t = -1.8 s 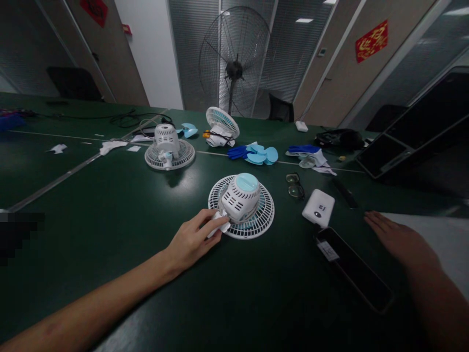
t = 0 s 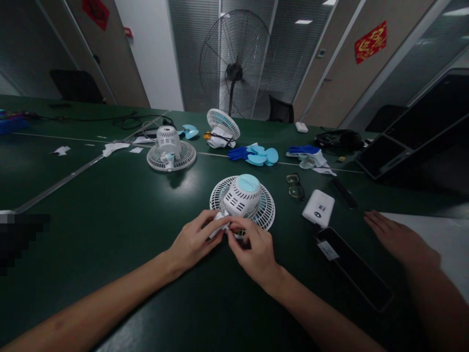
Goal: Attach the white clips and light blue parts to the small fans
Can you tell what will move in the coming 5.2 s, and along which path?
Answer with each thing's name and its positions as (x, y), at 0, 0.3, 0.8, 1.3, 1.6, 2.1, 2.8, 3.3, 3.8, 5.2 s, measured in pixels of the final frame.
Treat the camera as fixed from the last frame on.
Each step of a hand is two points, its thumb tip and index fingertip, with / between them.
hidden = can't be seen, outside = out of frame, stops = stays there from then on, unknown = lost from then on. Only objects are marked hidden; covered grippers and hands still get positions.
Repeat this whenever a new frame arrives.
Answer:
right hand: (232, 231)/(229, 220) (233, 233)/(226, 226) (234, 229)/(231, 225) (235, 233)/(227, 226) (236, 231)/(224, 231) (236, 228)/(226, 227) (236, 229)/(227, 231) (237, 229)/(232, 224) stops

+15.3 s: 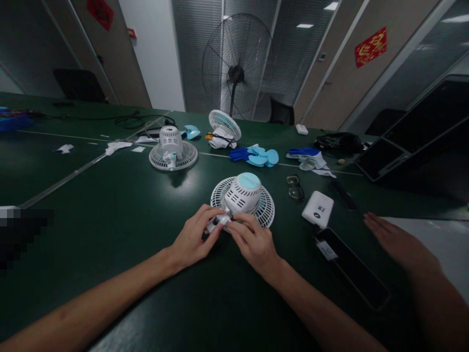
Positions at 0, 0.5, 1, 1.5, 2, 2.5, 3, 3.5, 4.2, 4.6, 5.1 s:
left hand: (218, 227)/(226, 213) (219, 228)/(226, 213) (220, 228)/(227, 214) (220, 228)/(226, 214) (219, 227)/(225, 213) (220, 228)/(226, 214) (219, 228)/(226, 214) (220, 228)/(226, 213) (220, 228)/(231, 221) stops

